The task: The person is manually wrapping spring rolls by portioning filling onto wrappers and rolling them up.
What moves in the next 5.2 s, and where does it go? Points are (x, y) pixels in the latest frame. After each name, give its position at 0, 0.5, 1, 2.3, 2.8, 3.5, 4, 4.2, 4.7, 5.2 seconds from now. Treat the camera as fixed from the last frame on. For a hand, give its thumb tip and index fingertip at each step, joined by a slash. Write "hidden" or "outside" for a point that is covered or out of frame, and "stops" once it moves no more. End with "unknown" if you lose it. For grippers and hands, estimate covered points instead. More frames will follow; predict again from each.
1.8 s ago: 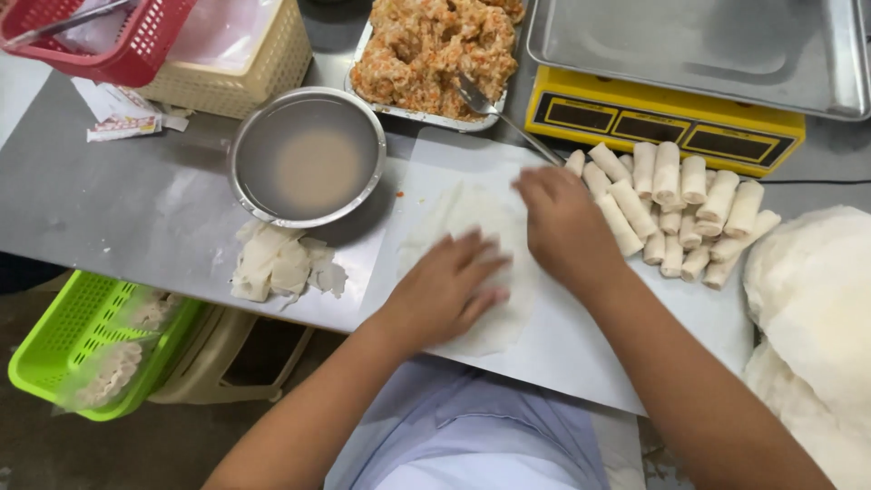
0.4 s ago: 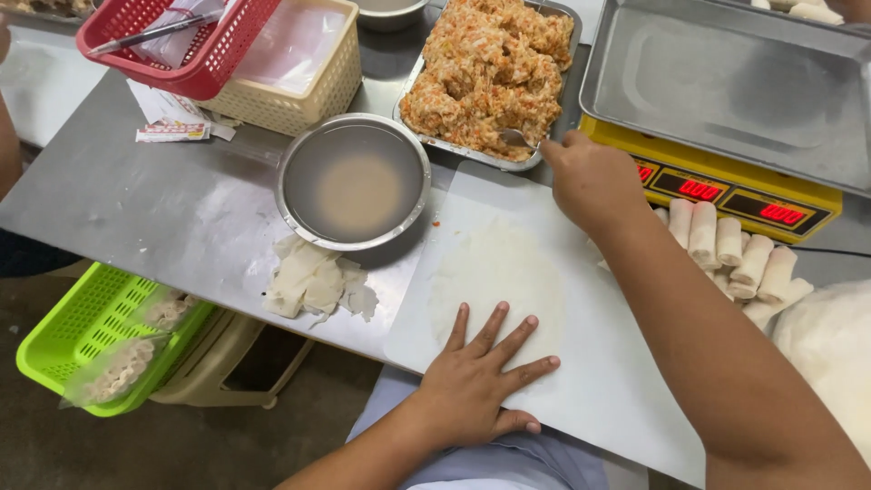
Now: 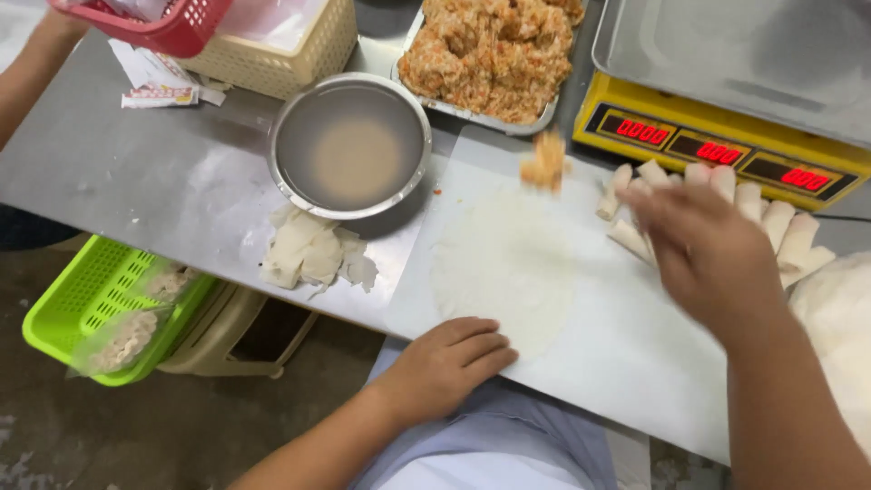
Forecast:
metal fork: (593, 181) (545, 326) (563, 310) (551, 116) stops
spring roll wrapper: (502, 272) (507, 274) (506, 272) (507, 269) (495, 266) (521, 264) (514, 276) (510, 284) (519, 279) (523, 266)
left hand: (505, 368)/(512, 352) (481, 335)/(487, 348) (484, 336)/(495, 331) (475, 300)/(478, 293) (470, 274)/(456, 266) (500, 291)/(507, 288) (490, 318)/(503, 310) (496, 316)/(497, 309) (497, 299)/(506, 289) (497, 283)/(510, 272)
right hand: (646, 224)/(614, 195) (616, 347)/(566, 323) (622, 329)/(580, 310) (535, 292)/(532, 284) (524, 261)/(516, 255) (546, 310)/(532, 285) (518, 331)/(509, 320) (520, 325)/(517, 318) (532, 282)/(543, 261) (537, 244)/(546, 224)

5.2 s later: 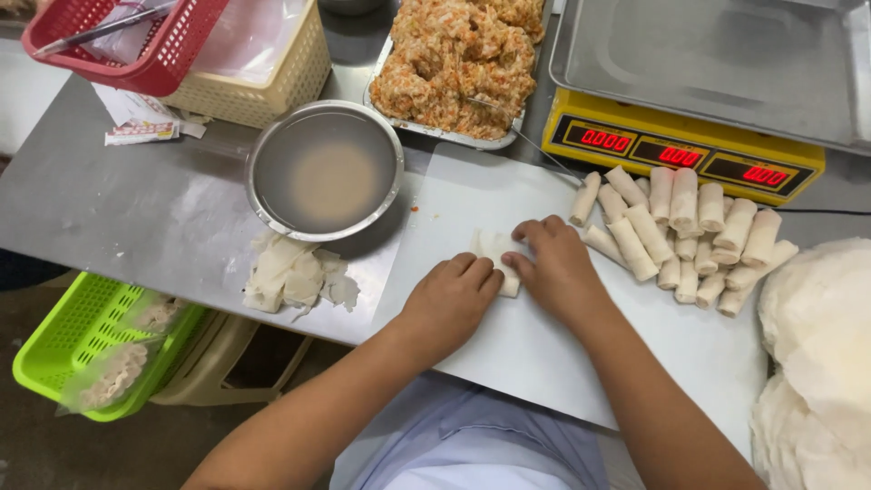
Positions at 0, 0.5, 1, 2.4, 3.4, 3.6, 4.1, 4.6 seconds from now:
spring roll wrapper: (501, 275) (499, 329) (495, 331) (494, 335) (493, 326) (494, 321) (498, 292) (491, 275)
left hand: (477, 294)/(489, 282) (482, 346)/(495, 332) (485, 344)/(492, 332) (483, 351)/(484, 334) (476, 313)/(468, 315) (480, 312)/(478, 312) (480, 271)/(479, 273) (484, 264)/(477, 266)
right hand: (512, 254)/(520, 234) (448, 206)/(393, 173) (423, 183)/(376, 100) (552, 346)/(512, 307) (509, 323)/(510, 329) (507, 317)/(510, 324) (520, 261)/(522, 264) (503, 270)/(506, 261)

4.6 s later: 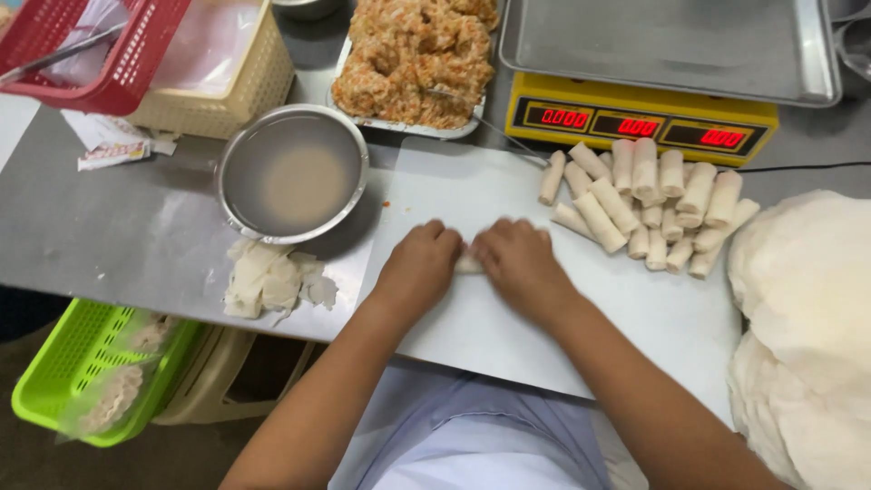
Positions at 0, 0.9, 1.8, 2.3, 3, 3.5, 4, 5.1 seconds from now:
metal fork: (479, 118) (479, 118) (479, 118) (479, 118) (479, 118) (476, 119) (501, 93) (488, 141)
spring roll wrapper: (468, 263) (604, 157) stops
spring roll wrapper: hidden outside (856, 329) (681, 317) (439, 299) (452, 295) (446, 290) (444, 301)
left hand: (457, 251)/(451, 254) (460, 324)/(460, 327) (770, 316)/(772, 284) (791, 303)/(794, 232) (412, 349)/(426, 335) (517, 322)/(510, 263) (517, 380)/(526, 309) (446, 371)/(445, 361)
right hand: (475, 255)/(480, 246) (699, 302)/(752, 254) (855, 371)/(862, 321) unknown

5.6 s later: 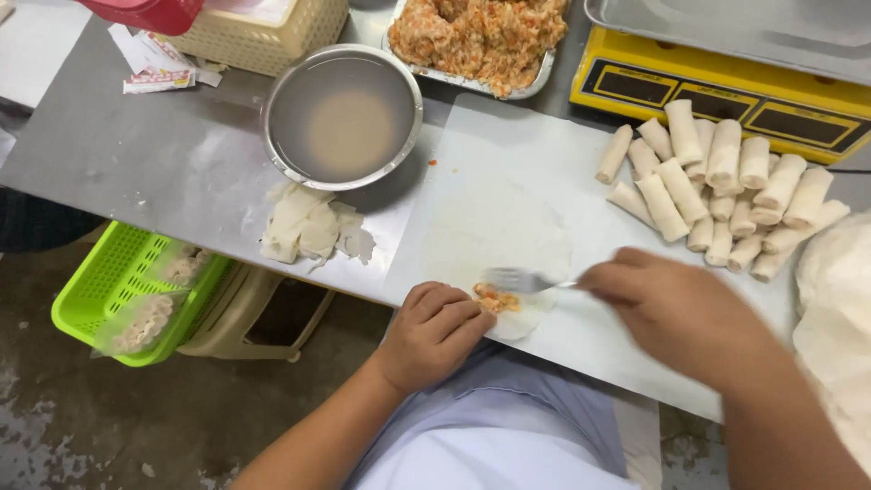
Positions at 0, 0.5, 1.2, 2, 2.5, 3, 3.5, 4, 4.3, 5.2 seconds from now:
metal fork: (550, 283) (518, 314) (551, 63) (534, 95) stops
spring roll wrapper: (497, 256) (501, 258) (510, 250) (496, 248) (496, 244) (503, 236) (513, 240) (502, 251) (499, 257) (521, 316)
left hand: (481, 313)/(486, 319) (501, 330)/(482, 303) (490, 263)/(477, 256) (474, 286)/(481, 285) (467, 246)/(463, 240) (476, 260)/(467, 236) (488, 276)/(495, 273) (491, 289)/(498, 278) (492, 267)/(492, 263) (506, 324)/(518, 314)
right hand: (617, 300)/(586, 298) (558, 309)/(539, 311) (584, 99)/(585, 96) (497, 294)/(501, 281) (544, 229)/(538, 212) (511, 295)/(502, 257) (529, 284)/(520, 265) (511, 298)/(504, 287) (511, 268)/(512, 251) (421, 145)/(396, 125)

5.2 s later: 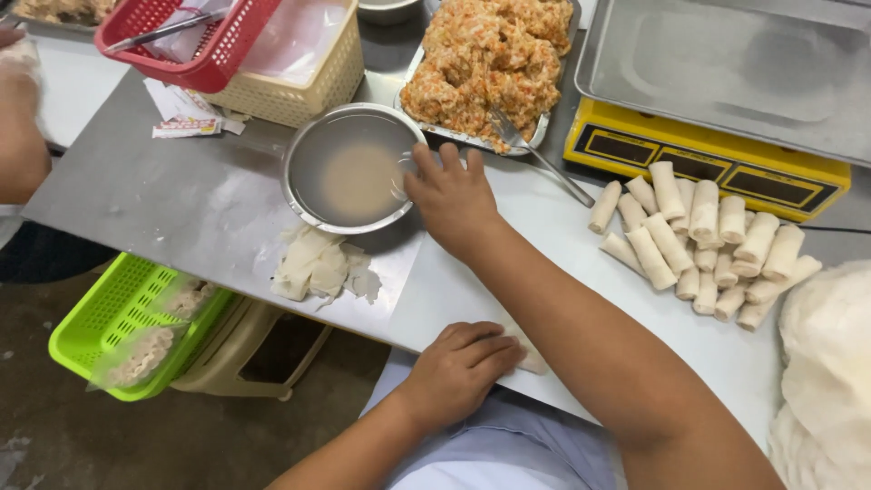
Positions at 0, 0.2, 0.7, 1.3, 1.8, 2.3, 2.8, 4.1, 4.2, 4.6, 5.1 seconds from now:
spring roll wrapper: (523, 351) (527, 347) (530, 336) (533, 339) (530, 347) (531, 335) (535, 316) (663, 238) (671, 242) stops
spring roll wrapper: hidden hidden hidden hidden hidden hidden hidden outside outside outside (749, 433)
left hand: (509, 358)/(520, 349) (501, 356)/(520, 352) (505, 356)/(521, 350) (517, 360)/(531, 353) (522, 360)/(530, 347) (521, 326)/(520, 326) (524, 299)/(525, 302) (521, 333)/(533, 327) (519, 334)/(531, 328) (530, 340)/(539, 338) (671, 438)/(665, 335)
right hand: (429, 189)/(407, 171) (428, 165)/(385, 128) (601, 300)/(541, 280) (562, 334)/(519, 284) (536, 368)/(536, 360) (542, 338)/(536, 331) (548, 310)/(550, 309) (646, 250)/(660, 235) (734, 295)/(763, 272) (766, 403)/(835, 347) (799, 443)/(793, 396)

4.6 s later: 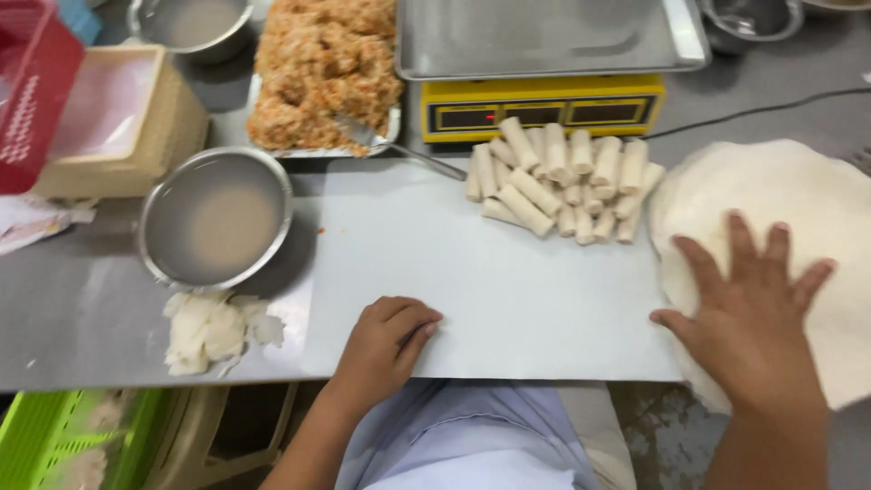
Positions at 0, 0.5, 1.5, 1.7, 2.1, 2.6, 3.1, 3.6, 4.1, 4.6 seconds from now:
metal fork: (395, 147) (395, 147) (392, 139) (394, 136) (383, 127) (393, 128) (399, 126) (451, 216) (485, 305) (489, 288)
spring roll wrapper: (769, 238) (604, 345) (395, 288) (391, 288) (392, 281) stops
left hand: (429, 326)/(438, 320) (537, 376)/(529, 279) (466, 289)/(452, 245) (472, 319)/(459, 269) (481, 362)/(475, 298) (478, 369)/(476, 303) (479, 370)/(478, 303) (441, 364)/(440, 337) (400, 350)/(410, 360) (403, 342)/(417, 343)
right hand: (652, 305)/(690, 235) (669, 332)/(661, 292) (426, 181)/(404, 147) (423, 156)/(404, 142) (431, 142)/(403, 125) (438, 133)/(402, 131) (446, 127)/(418, 129) (491, 224)/(461, 217) (538, 295)/(496, 295) (547, 284)/(506, 274)

